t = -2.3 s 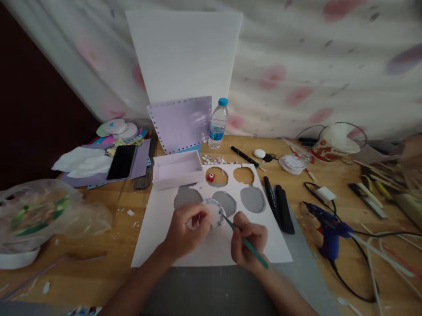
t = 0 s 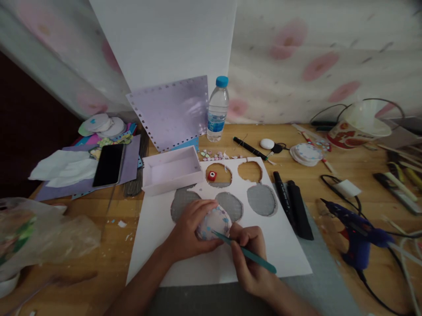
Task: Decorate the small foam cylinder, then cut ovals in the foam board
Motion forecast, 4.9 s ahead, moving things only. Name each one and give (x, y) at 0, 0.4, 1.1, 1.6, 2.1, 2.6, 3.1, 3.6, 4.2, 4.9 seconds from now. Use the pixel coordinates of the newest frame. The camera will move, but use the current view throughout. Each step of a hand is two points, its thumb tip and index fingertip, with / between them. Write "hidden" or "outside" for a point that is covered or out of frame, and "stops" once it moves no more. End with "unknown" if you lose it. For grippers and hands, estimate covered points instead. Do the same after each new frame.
small white foam cylinder with bead decoration: (214, 222) (214, 223) (214, 223) (214, 224) (214, 224) (214, 223) (210, 243) (212, 273) (214, 276) (215, 269)
teal tweezers: (245, 251) (247, 251) (252, 248) (247, 248) (251, 249) (249, 245) (259, 250) (257, 243) (252, 242) (259, 216)
left hand: (220, 241)/(219, 205) (221, 241)/(220, 206) (222, 242)/(220, 208) (223, 241)/(220, 208) (223, 243)/(220, 208) (223, 244)/(219, 208) (216, 245)/(217, 220) (210, 241)/(230, 244) (214, 246)/(232, 244) (218, 263)/(226, 233)
right hand: (239, 242)/(241, 247) (241, 240)/(243, 247) (243, 239)/(247, 243) (239, 240)/(243, 244) (241, 246)/(245, 240) (238, 247)/(234, 241) (250, 250)/(248, 245) (243, 242)/(245, 237) (238, 243)/(239, 238) (254, 214)/(255, 215)

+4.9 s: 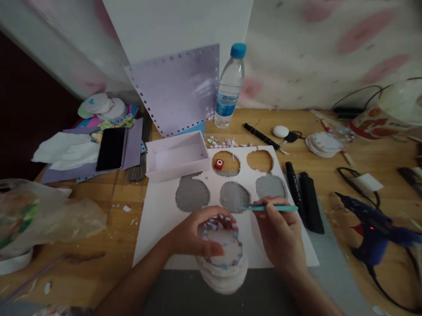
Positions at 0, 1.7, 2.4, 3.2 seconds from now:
small white foam cylinder with bead decoration: (222, 259) (221, 242) (216, 224) (200, 231)
teal tweezers: (270, 208) (301, 219) (292, 230) (292, 230)
black utility knife: (311, 203) (311, 203) (306, 190) hidden
left hand: (227, 255)/(234, 223) outside/(189, 285) (218, 244)/(200, 204) (206, 265)/(189, 209)
right hand: (266, 206)/(266, 206) (273, 193)/(284, 182) (299, 200)/(309, 190) unknown

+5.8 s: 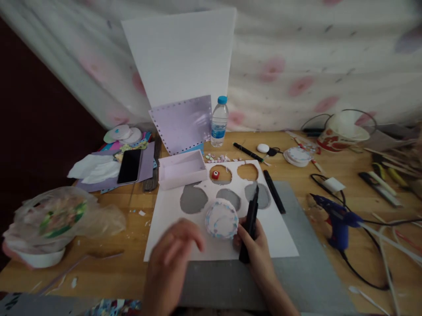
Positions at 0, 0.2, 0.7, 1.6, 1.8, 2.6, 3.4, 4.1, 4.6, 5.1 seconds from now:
small white foam cylinder with bead decoration: (221, 219) (213, 237) (207, 239) (212, 231) (212, 232) (196, 219) (211, 217) (201, 220) stops
black utility knife: (250, 225) (246, 226) (246, 217) (231, 250) (233, 251) (257, 222) (242, 215) (229, 214) (222, 248) (216, 248)
left hand: (183, 226)/(188, 223) (186, 221)/(189, 213) (194, 260)/(214, 217) (215, 266)/(210, 209) (214, 264)/(212, 212) (186, 211)/(197, 204) (197, 222)/(192, 214) (199, 218)/(195, 208) (196, 218)/(203, 217) (197, 223)/(205, 217)
right hand: (238, 223)/(240, 222) (231, 231)/(234, 227) (232, 223)/(236, 212) (253, 263)/(237, 238) (256, 263)/(240, 238) (250, 233)/(246, 230) (232, 217)/(232, 216) (216, 230)/(221, 225) (230, 259)/(229, 240) (226, 260)/(226, 237)

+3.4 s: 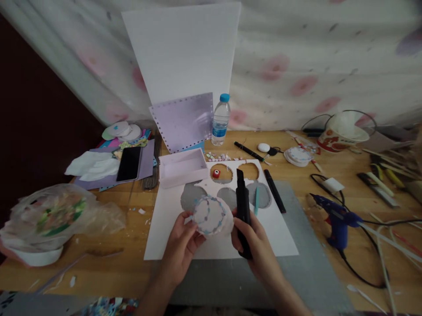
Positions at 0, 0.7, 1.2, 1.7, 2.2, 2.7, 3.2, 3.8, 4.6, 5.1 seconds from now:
small white foam cylinder with bead decoration: (212, 217) (202, 220) (199, 221) (200, 222) (201, 223) (195, 233) (201, 221) (202, 226) (214, 215) (213, 188)
black utility knife: (243, 215) (231, 213) (223, 248) (218, 248) (223, 246) (244, 240) (244, 212) (240, 214) (233, 190) (249, 183)
left hand: (198, 222)/(193, 213) (200, 218)/(195, 207) (197, 217)/(205, 217) (198, 223)/(206, 217) (198, 226)/(203, 219) (194, 232)/(202, 228) (198, 220)/(194, 209) (200, 223)/(196, 210) (210, 189)/(230, 212) (209, 195)/(215, 176)
right hand: (234, 217)/(233, 216) (217, 230)/(223, 225) (232, 259)/(230, 240) (228, 260)/(228, 237) (232, 256)/(231, 235) (251, 250)/(247, 230) (225, 230)/(234, 234) (220, 231)/(231, 230) (233, 210)/(232, 202) (253, 193)/(249, 183)

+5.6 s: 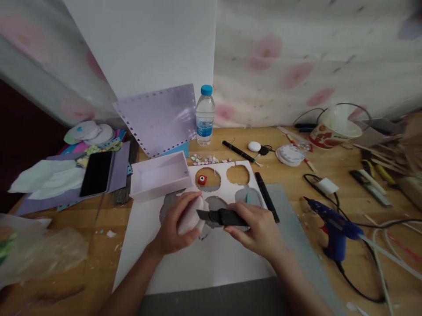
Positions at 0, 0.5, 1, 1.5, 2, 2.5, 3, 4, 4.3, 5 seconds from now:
small white foam cylinder with bead decoration: (192, 217) (194, 219) (193, 219) (191, 220) (192, 219) (192, 221) (191, 229) (190, 225) (190, 223) (193, 222)
black utility knife: (224, 217) (219, 224) (219, 224) (216, 225) (215, 224) (223, 215) (217, 225) (217, 221) (216, 222) (237, 205)
left hand: (200, 227)/(201, 194) (202, 231)/(204, 199) (200, 230)/(206, 201) (198, 230)/(205, 202) (197, 232)/(203, 202) (191, 229)/(202, 203) (190, 235)/(205, 213) (189, 231)/(204, 211) (189, 232)/(204, 210) (196, 232)/(201, 204)
right hand: (223, 225)/(227, 212) (217, 233)/(228, 223) (217, 234)/(228, 224) (215, 235)/(225, 223) (216, 234)/(224, 221) (220, 223)/(229, 216) (216, 237)/(224, 223) (214, 231)/(224, 221) (213, 231)/(224, 221) (226, 212)/(229, 216)

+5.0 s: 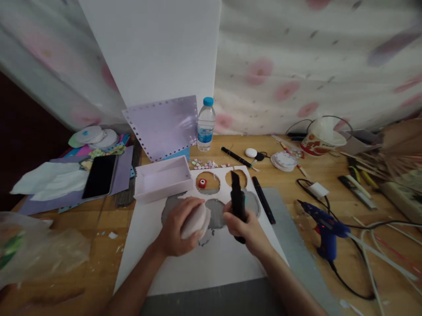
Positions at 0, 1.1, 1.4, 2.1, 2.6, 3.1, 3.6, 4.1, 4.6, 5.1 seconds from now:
small white foam cylinder with bead decoration: (196, 221) (198, 227) (195, 223) (196, 218) (196, 219) (194, 219) (193, 217) (193, 216) (203, 217) (205, 243)
black utility knife: (237, 205) (228, 217) (217, 223) (215, 223) (216, 224) (215, 223) (216, 221) (242, 196) (233, 201) (233, 218)
left hand: (199, 231)/(204, 204) (193, 223)/(207, 211) (200, 231)/(209, 208) (201, 228)/(205, 202) (204, 230)/(203, 201) (204, 230)/(202, 202) (204, 230)/(201, 202) (198, 225)/(199, 199) (209, 234)/(199, 196) (203, 250)/(214, 215)
right hand: (228, 211)/(230, 216) (229, 224)/(232, 220) (219, 232)/(227, 225) (217, 232)/(225, 225) (218, 232)/(225, 223) (216, 231)/(224, 222) (214, 229)/(221, 222) (241, 202)/(241, 214) (219, 217)/(217, 209) (220, 233)/(211, 229)

